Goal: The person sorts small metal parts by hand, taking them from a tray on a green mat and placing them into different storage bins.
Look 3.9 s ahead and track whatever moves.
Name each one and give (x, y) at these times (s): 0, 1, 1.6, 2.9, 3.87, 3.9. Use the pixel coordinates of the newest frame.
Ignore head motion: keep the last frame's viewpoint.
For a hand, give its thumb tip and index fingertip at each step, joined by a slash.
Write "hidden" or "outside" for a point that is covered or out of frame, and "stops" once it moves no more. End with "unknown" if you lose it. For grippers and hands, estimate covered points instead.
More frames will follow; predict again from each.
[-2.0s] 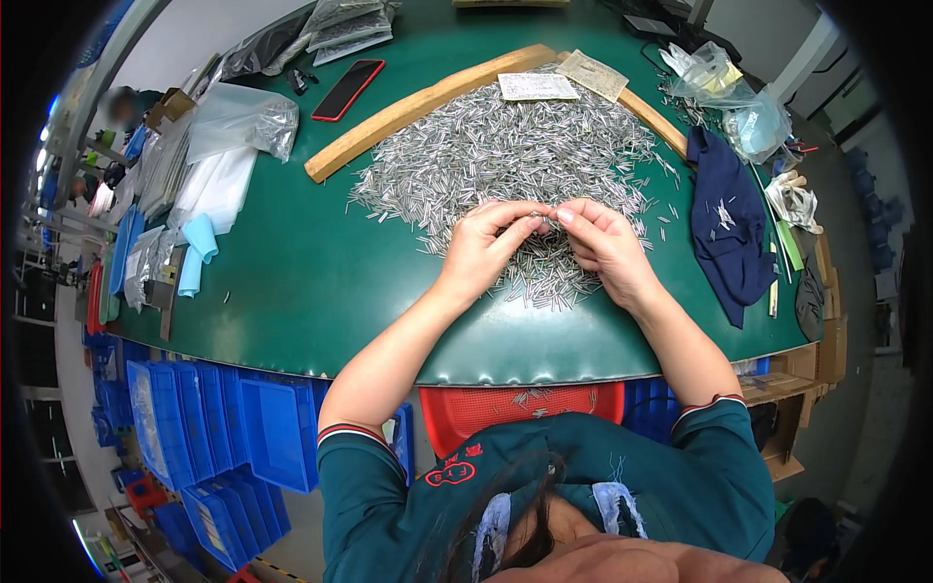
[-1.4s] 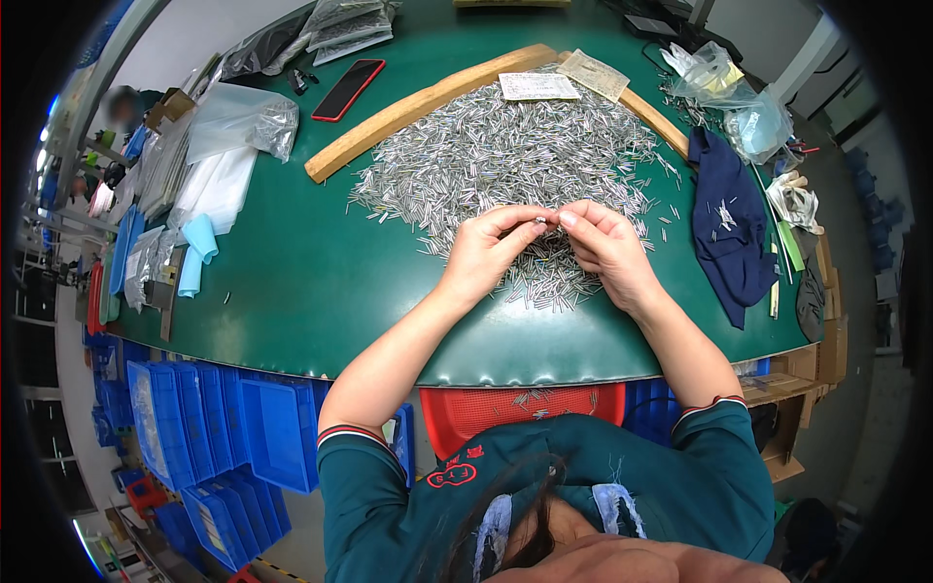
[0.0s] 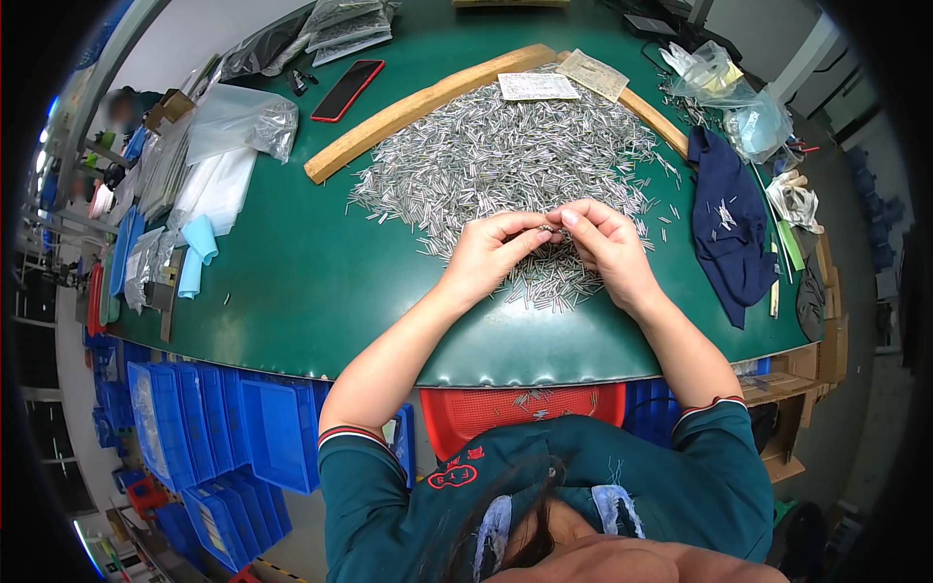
small bunch of silver metal pins: hidden hidden hidden (527, 222) (549, 219) (548, 219)
left hand: (544, 235)/(553, 222) (546, 235)/(556, 225) (542, 232)/(552, 223) (522, 232)/(523, 223) (538, 229)/(540, 218) (538, 229)/(540, 217)
right hand: (566, 214)/(551, 218) (568, 209)/(558, 219) (571, 211)/(561, 213) (579, 195)/(558, 197) (564, 214)/(557, 215) (564, 214)/(557, 215)

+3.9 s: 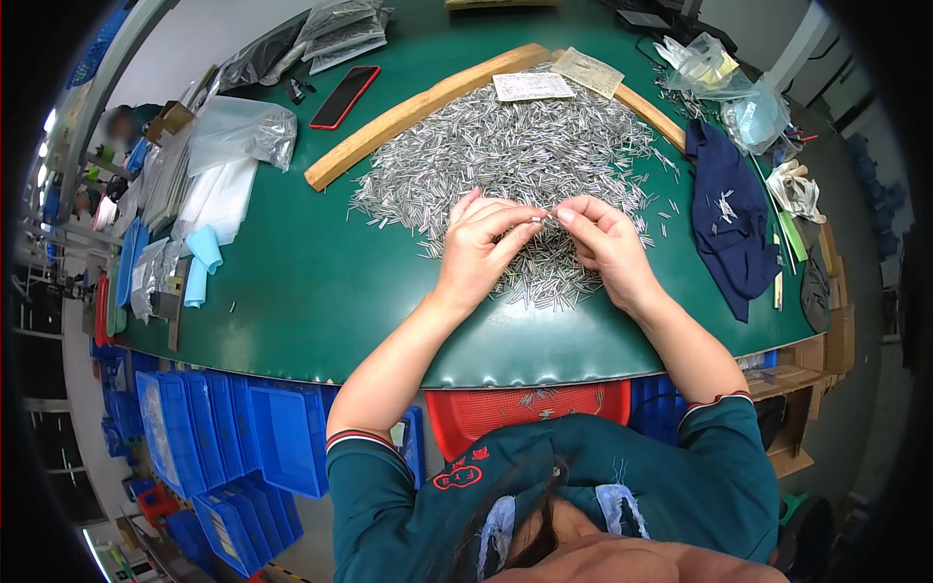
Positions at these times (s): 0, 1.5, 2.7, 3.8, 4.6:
right hand: (562, 213)/(555, 214) (729, 149)/(730, 147) (552, 239)/(554, 227) (545, 235)/(547, 232) (558, 224)/(561, 238)

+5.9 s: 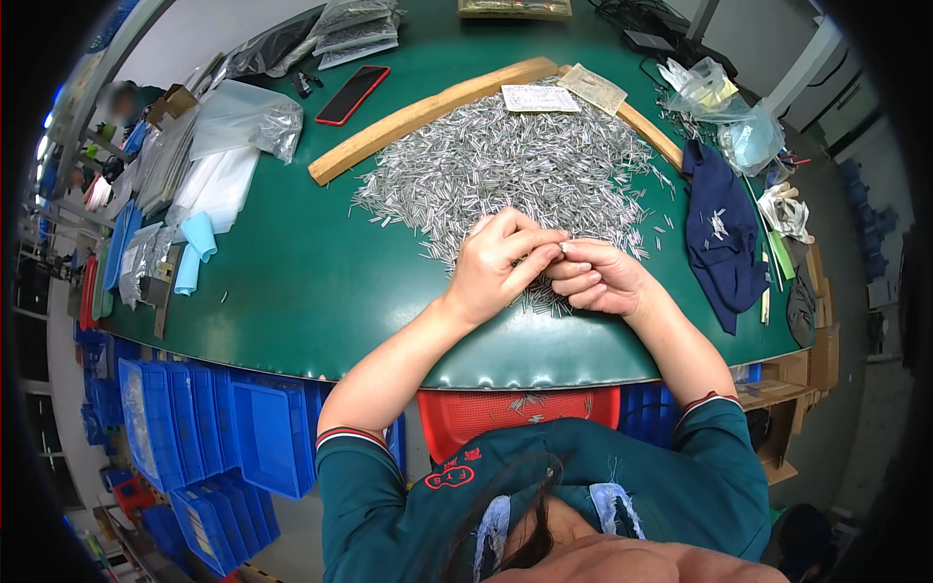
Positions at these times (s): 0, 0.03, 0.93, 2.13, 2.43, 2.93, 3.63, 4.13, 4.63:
small bunch of silver metal pins: hidden hidden hidden hidden (535, 249) (545, 230) (544, 228) (543, 230) (552, 226)
left hand: (548, 249)/(559, 235) (548, 249)/(559, 235) (543, 249)/(546, 234) (528, 264)/(512, 224) (530, 259)/(530, 242) (539, 239)/(538, 225) stops
right hand: (560, 242)/(562, 254) (561, 241)/(562, 254) (563, 222)/(549, 235) (615, 182)/(605, 183) (583, 201)/(568, 203) (554, 232)/(548, 241) (559, 227)/(545, 231) (554, 230)/(545, 232) (580, 212)/(573, 218)

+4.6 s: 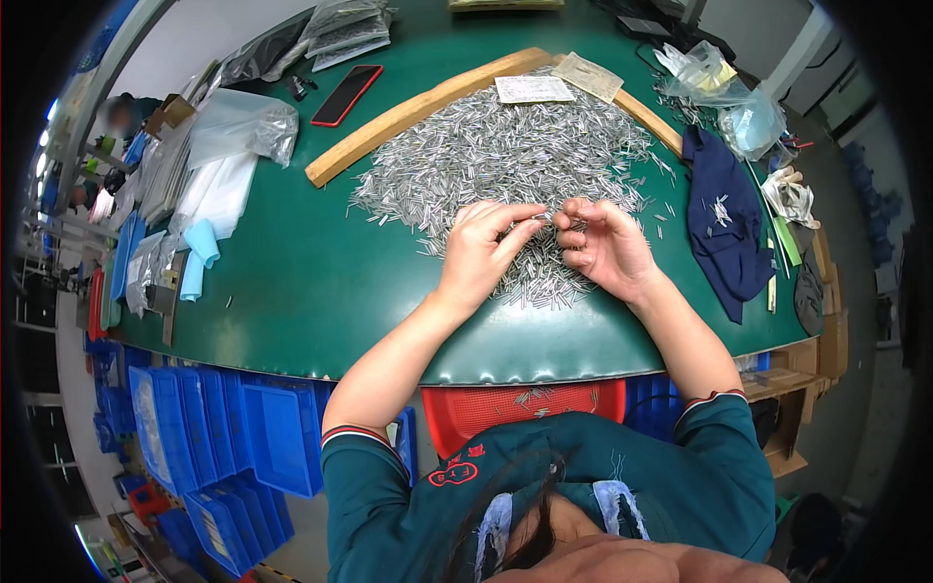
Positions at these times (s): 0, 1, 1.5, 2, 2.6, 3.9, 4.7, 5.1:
right hand: (577, 202)/(570, 209) (568, 216)/(569, 230) (571, 212)/(573, 228) (560, 220)/(559, 236) (551, 222)/(549, 233) (555, 215)/(543, 219) (556, 219)/(543, 220) (560, 222)/(546, 219)

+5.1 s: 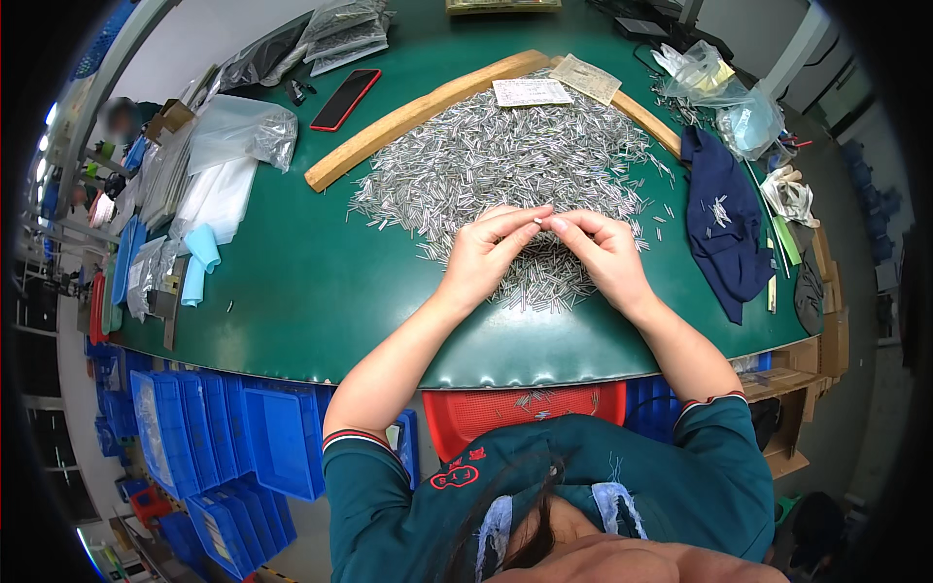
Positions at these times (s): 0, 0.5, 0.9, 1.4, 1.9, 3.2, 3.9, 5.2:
small bunch of silver metal pins: (541, 222) (544, 228) (586, 211) hidden hidden hidden hidden hidden
small bunch of silver metal pins: hidden hidden hidden hidden hidden (563, 214) (567, 216) (547, 228)
left hand: (535, 230)/(546, 209) (537, 235)/(550, 214) (526, 222)/(537, 207) (531, 236)/(546, 213) (533, 245)/(536, 221) (553, 225)/(552, 213) (561, 226)/(561, 213) (540, 234)/(536, 225)
right hand: (558, 226)/(544, 223) (555, 229)/(549, 232) (585, 197)/(570, 209) (547, 224)/(544, 235) (711, 169)/(692, 161) (568, 214)/(563, 222) (576, 209)/(572, 218) (554, 224)/(543, 230)

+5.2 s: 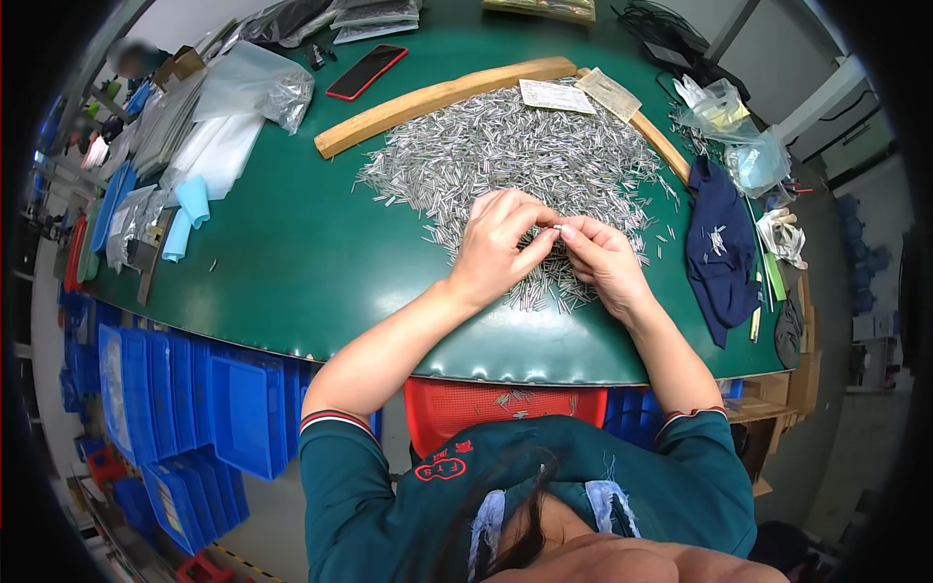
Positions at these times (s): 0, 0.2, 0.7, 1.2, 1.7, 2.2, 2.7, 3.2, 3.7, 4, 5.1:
small bunch of silver metal pins: hidden hidden hidden hidden hidden hidden hidden hidden hidden (535, 222) (559, 222)
right hand: (566, 227)/(552, 231) (564, 229)/(550, 231) (565, 229)/(548, 234) (582, 216)/(565, 226) (570, 225)/(556, 235) (566, 223)/(553, 234) (560, 229)/(548, 237) (720, 206)/(708, 192) (618, 191)/(599, 183) (587, 206)/(569, 203) (576, 217)/(563, 224)

